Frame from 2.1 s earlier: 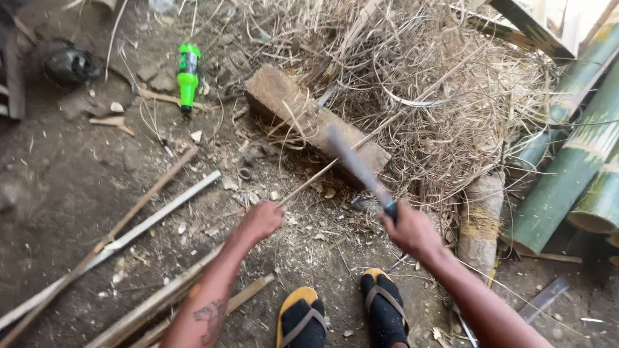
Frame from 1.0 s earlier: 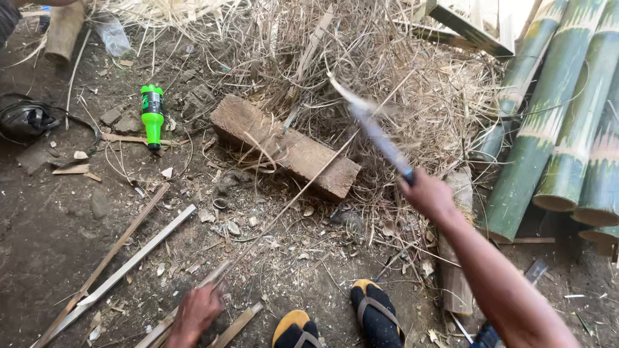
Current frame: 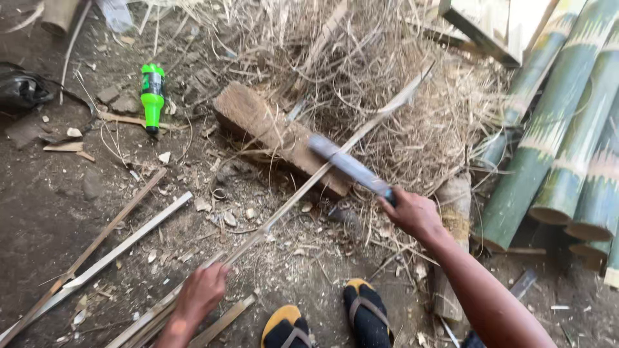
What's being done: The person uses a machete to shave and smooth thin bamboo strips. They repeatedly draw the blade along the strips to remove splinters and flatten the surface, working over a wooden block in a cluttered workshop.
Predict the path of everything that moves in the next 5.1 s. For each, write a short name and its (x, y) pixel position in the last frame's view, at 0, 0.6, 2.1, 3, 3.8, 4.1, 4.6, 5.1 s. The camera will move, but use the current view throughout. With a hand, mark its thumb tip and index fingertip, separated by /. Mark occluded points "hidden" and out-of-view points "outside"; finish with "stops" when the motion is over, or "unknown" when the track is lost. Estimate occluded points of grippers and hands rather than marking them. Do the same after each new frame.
machete with blue-black handle: (356, 171) (295, 227) (381, 165) (307, 212) (355, 172) (318, 217) (288, 243) (351, 180)
thin pale bamboo strip: (257, 237) (276, 221) (231, 252) (241, 241) (221, 264) (223, 258) (237, 247) (219, 270)
left hand: (222, 262)/(224, 266) (253, 250)/(250, 252) (219, 260)/(218, 266) (234, 252)/(224, 252) (217, 267)/(209, 275) (211, 268)/(211, 272) (248, 246)/(250, 252) (220, 270)/(217, 286)
right hand: (370, 201)/(385, 198) (337, 255)/(351, 246) (384, 193)/(396, 198) (339, 246)/(354, 242) (378, 204)/(389, 210) (365, 235)/(378, 232) (335, 254)/(349, 248) (368, 215)/(379, 218)

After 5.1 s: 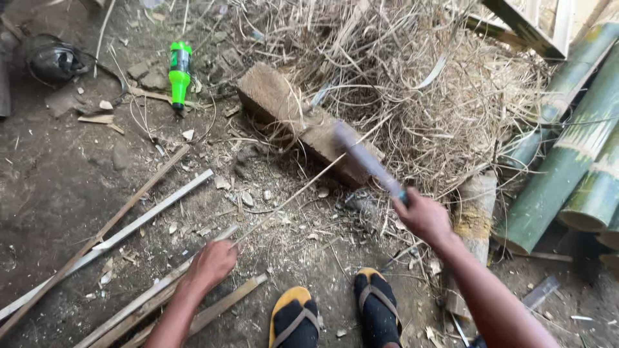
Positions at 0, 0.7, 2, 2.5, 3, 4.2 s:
machete with blue-black handle: (372, 164) (385, 162) (409, 209) (369, 186) (385, 178) (382, 164)
thin pale bamboo strip: (235, 243) (201, 248) (206, 263) (208, 121) (289, 100) (221, 222)
left hand: (236, 243)/(232, 258) (227, 231)/(215, 230) (275, 207)/(290, 204) (246, 150)/(253, 160) (246, 191)/(247, 191) (307, 197)/(308, 199)
right hand: (387, 201)/(398, 205) (405, 198)/(416, 211) (407, 220)/(408, 235) (379, 228)/(380, 243) (386, 227)/(388, 235) (396, 214)/(412, 202)

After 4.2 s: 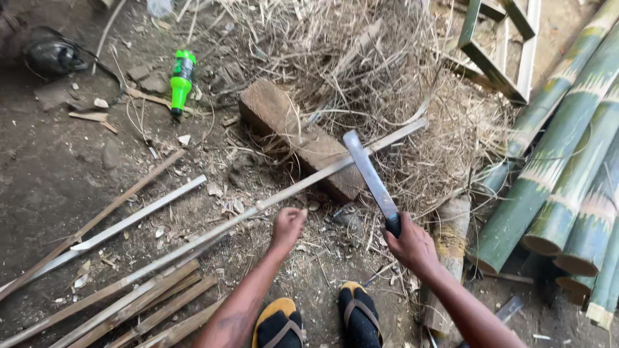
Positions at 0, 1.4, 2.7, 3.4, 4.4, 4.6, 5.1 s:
machete with blue-black handle: (374, 184) (302, 226) (314, 212) (370, 209) (348, 227) (319, 220) (381, 217)
thin pale bamboo strip: (215, 232) (99, 217) (153, 251) (145, 195) (159, 205) (154, 202) (154, 192)
left hand: (301, 212)/(301, 214) (182, 178)/(221, 204) (229, 200)/(247, 226) (187, 174)/(218, 181) (219, 185)/(224, 213) (206, 182)/(214, 210) (191, 173)/(200, 202)
right hand: (386, 231)/(400, 220) (336, 288)/(344, 285) (343, 280)/(349, 279) (368, 252)/(380, 249) (355, 290)/(362, 288) (351, 290)/(357, 283) (376, 257)/(383, 255)

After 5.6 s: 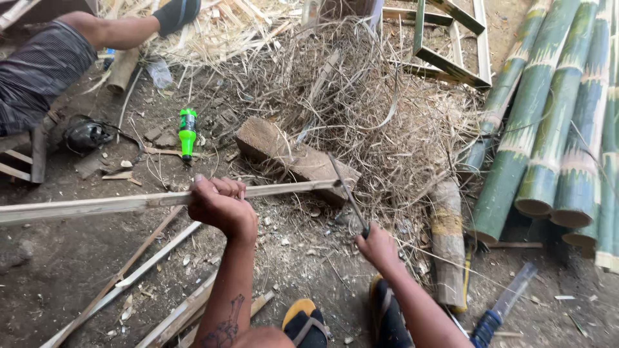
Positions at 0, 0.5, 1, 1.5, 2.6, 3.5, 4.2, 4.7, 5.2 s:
machete with blue-black handle: (350, 196) (361, 209) (328, 200) (330, 202) (351, 209) (356, 207) (356, 203) (334, 210) (248, 263)
thin pale bamboo strip: (169, 199) (168, 176) (206, 164) (185, 162) (176, 197) (186, 179) (180, 205) (156, 258) outside
left hand: (199, 175)/(214, 198) (208, 172)/(229, 155) (225, 163)/(239, 183) (209, 160)/(223, 180) (208, 177)/(232, 193) (194, 169)/(217, 188) (204, 180)/(212, 208) (255, 220)/(252, 217) (175, 324)/(177, 324)
right hand: (356, 238)/(366, 234) (366, 247)/(372, 245) (349, 256)/(352, 248) (360, 242)/(363, 232) (352, 249)/(357, 248) (363, 235)/(367, 230) (367, 242)/(377, 237) (349, 250)/(362, 240) (274, 294)/(284, 285)

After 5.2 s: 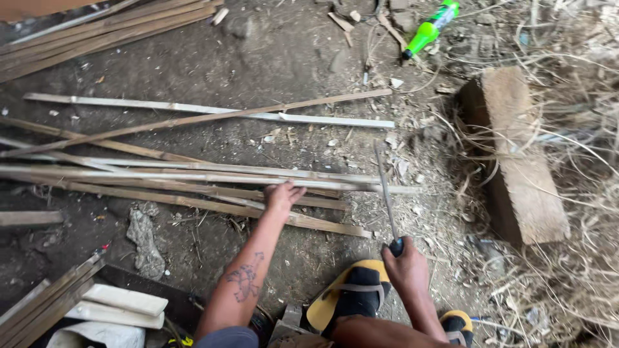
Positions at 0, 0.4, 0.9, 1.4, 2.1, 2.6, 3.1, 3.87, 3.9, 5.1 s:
machete with blue-black handle: (388, 201) (362, 196) (387, 192) (597, 229) (593, 215) (567, 240) (564, 224) (498, 240) (498, 240) (482, 227)
thin pale bamboo strip: (198, 177) (397, 180) stops
wider whitish bamboo strip: (208, 110) (208, 110) (229, 117) (425, 153) (509, 183) (462, 196) (516, 205) (472, 216) (472, 216) (467, 210)
brown bamboo strip: (198, 119) (198, 119) (233, 130) (361, 147) stops
left hand: (293, 180)/(292, 181) (265, 156)/(261, 147) (294, 124)/(299, 122) (525, 182)/(546, 136) (476, 192)/(495, 168) (396, 199)/(389, 190) (500, 217)/(491, 206) (431, 217)/(421, 214) (431, 217)/(421, 214) (421, 210)/(419, 205)
right hand: (387, 246)/(398, 248) (364, 242)/(377, 240) (384, 239)/(396, 240) (560, 292)/(575, 296) (543, 253)/(541, 263) (541, 265)/(546, 277) (536, 271)/(564, 281) (512, 285)/(520, 301) (517, 286)/(525, 303) (502, 273)/(506, 287)

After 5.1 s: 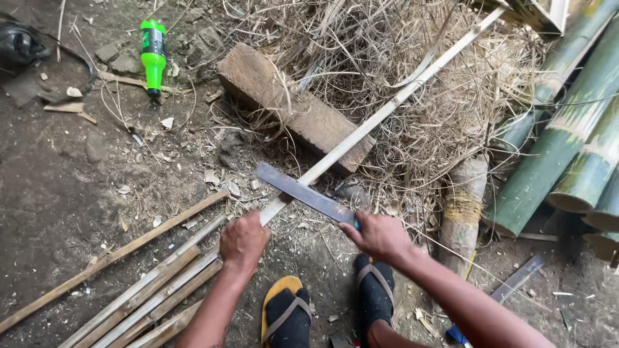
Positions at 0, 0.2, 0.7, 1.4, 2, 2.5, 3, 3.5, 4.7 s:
machete with blue-black handle: (309, 197) (340, 165) (379, 136) (309, 203) (300, 201) (364, 142) (349, 158) (366, 152) (356, 150)
wider whitish bamboo strip: (290, 194) (288, 198) (278, 203) (280, 200) (277, 203) (275, 195) (265, 206) (261, 212) (261, 203)
left hand: (260, 225)/(256, 222) (257, 229)/(252, 223) (250, 240)/(238, 234) (245, 235)/(242, 235) (255, 229)/(247, 236) (272, 209)/(264, 208) (249, 221)/(244, 226) (244, 227)/(242, 218) (255, 209)/(246, 212)
right hand: (345, 224)/(362, 224) (359, 204)/(374, 210) (389, 172)/(406, 185) (358, 212)/(369, 203) (329, 238)/(347, 236) (375, 187)/(382, 201) (372, 192)/(381, 197) (383, 176)/(395, 192) (371, 186)/(385, 191)

